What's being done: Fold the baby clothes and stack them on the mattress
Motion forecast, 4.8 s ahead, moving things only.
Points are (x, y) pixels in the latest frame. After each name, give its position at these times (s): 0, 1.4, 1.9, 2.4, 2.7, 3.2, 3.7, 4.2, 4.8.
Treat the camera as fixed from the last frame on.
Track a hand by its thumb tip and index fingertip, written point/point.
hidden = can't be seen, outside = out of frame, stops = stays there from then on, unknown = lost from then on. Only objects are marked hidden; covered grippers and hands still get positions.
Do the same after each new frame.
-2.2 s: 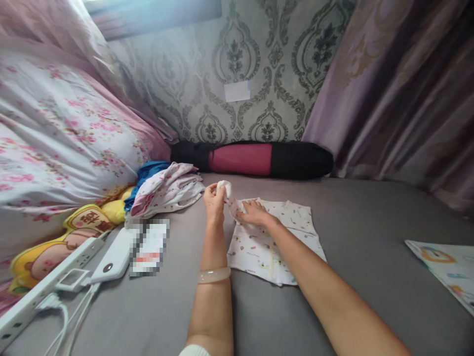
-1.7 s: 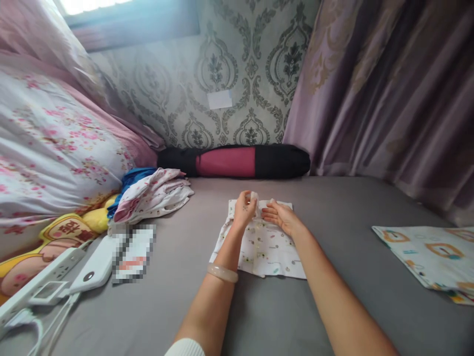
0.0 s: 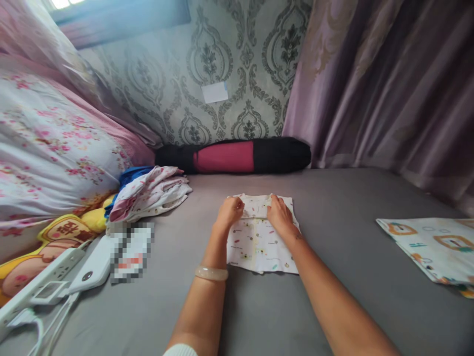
left hand: (242, 205)/(243, 208) (252, 208)/(245, 201) (249, 207)/(243, 203) (230, 218)/(226, 212) (226, 222)/(226, 215) (244, 206)/(245, 202) (253, 209)/(250, 201) (250, 209)/(245, 202) (259, 247)/(257, 229)
right hand: (272, 206)/(270, 199) (261, 211)/(260, 203) (270, 208)/(275, 201) (254, 213)/(256, 203) (253, 215)/(256, 204) (255, 212)/(256, 202) (258, 212)/(257, 203) (260, 212)/(261, 202) (262, 243)/(260, 226)

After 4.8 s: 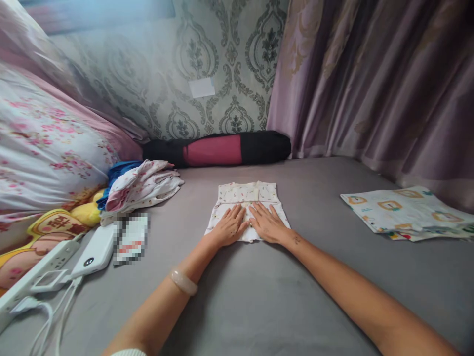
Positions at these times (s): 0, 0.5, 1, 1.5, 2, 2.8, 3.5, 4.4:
white patterned baby shirt: (248, 211) (248, 210) (248, 210) (248, 210) (250, 212) (249, 211) (247, 199) (249, 195)
left hand: (249, 222)/(247, 209) (243, 231)/(247, 220) (249, 240)/(258, 233) (256, 249)/(263, 235) (230, 222)/(232, 219) (220, 225)/(219, 220) (215, 208)/(222, 203) (222, 189)/(221, 191)
right hand: (251, 219)/(249, 207) (253, 245)/(246, 228) (289, 218)/(290, 220) (285, 225)/(292, 232) (287, 226)/(293, 231) (291, 236)/(276, 224) (277, 198)/(275, 200) (275, 185)/(275, 188)

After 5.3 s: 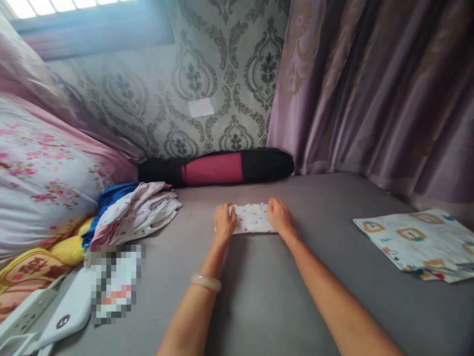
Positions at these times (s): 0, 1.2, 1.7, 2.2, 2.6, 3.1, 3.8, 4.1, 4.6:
left hand: (232, 209)/(231, 206) (245, 218)/(241, 211) (238, 217)/(232, 210) (230, 216)/(223, 210) (230, 217)/(223, 210) (237, 217)/(229, 211) (247, 219)/(240, 211) (244, 217)/(240, 209) (217, 210)/(217, 206)
right hand: (271, 204)/(268, 202) (253, 219)/(251, 210) (260, 217)/(262, 207) (269, 214)/(273, 206) (271, 213)/(274, 206) (270, 214)/(276, 206) (256, 216)/(260, 208) (256, 216)/(260, 208) (244, 219)/(246, 209)

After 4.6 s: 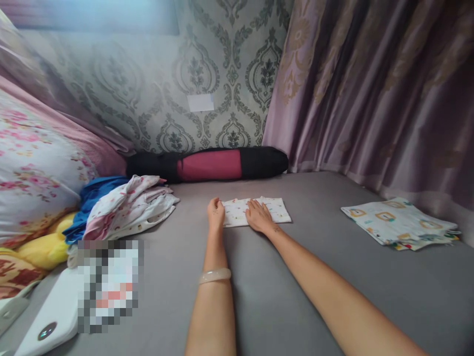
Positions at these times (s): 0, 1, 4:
left hand: (221, 202)/(221, 198) (210, 206)/(210, 205) (209, 208)/(208, 206)
right hand: (248, 210)/(248, 202) (235, 209)/(239, 201) (251, 208)/(252, 201)

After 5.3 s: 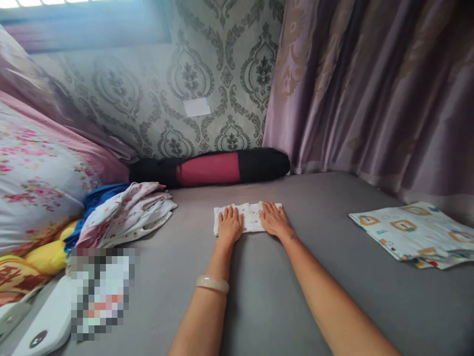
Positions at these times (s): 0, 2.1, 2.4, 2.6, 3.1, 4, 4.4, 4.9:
white patterned baby shirt: (251, 219) (250, 211) (251, 198) (254, 200) (260, 228) (258, 238) stops
right hand: (261, 212)/(264, 204) (278, 203)/(274, 200) (283, 194)/(277, 191) (286, 195)/(278, 191) (297, 227)/(289, 225) (263, 231)/(258, 222) (262, 239)/(256, 224) (258, 236)/(251, 223)

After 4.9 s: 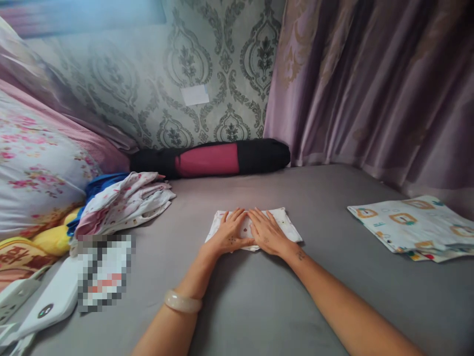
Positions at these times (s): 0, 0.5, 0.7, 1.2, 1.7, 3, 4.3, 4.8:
left hand: (256, 243)/(251, 212) (256, 244)/(250, 214) (256, 245)/(251, 216) (253, 238)/(248, 215) (247, 228)/(241, 215) (233, 221)/(226, 211) (203, 206)/(212, 213) (201, 208)/(208, 209)
right hand: (252, 225)/(246, 213) (256, 223)/(250, 212) (257, 225)/(252, 213) (258, 224)/(255, 212) (259, 225)/(257, 213) (270, 218)/(276, 207) (234, 224)/(238, 211) (230, 226)/(235, 213)

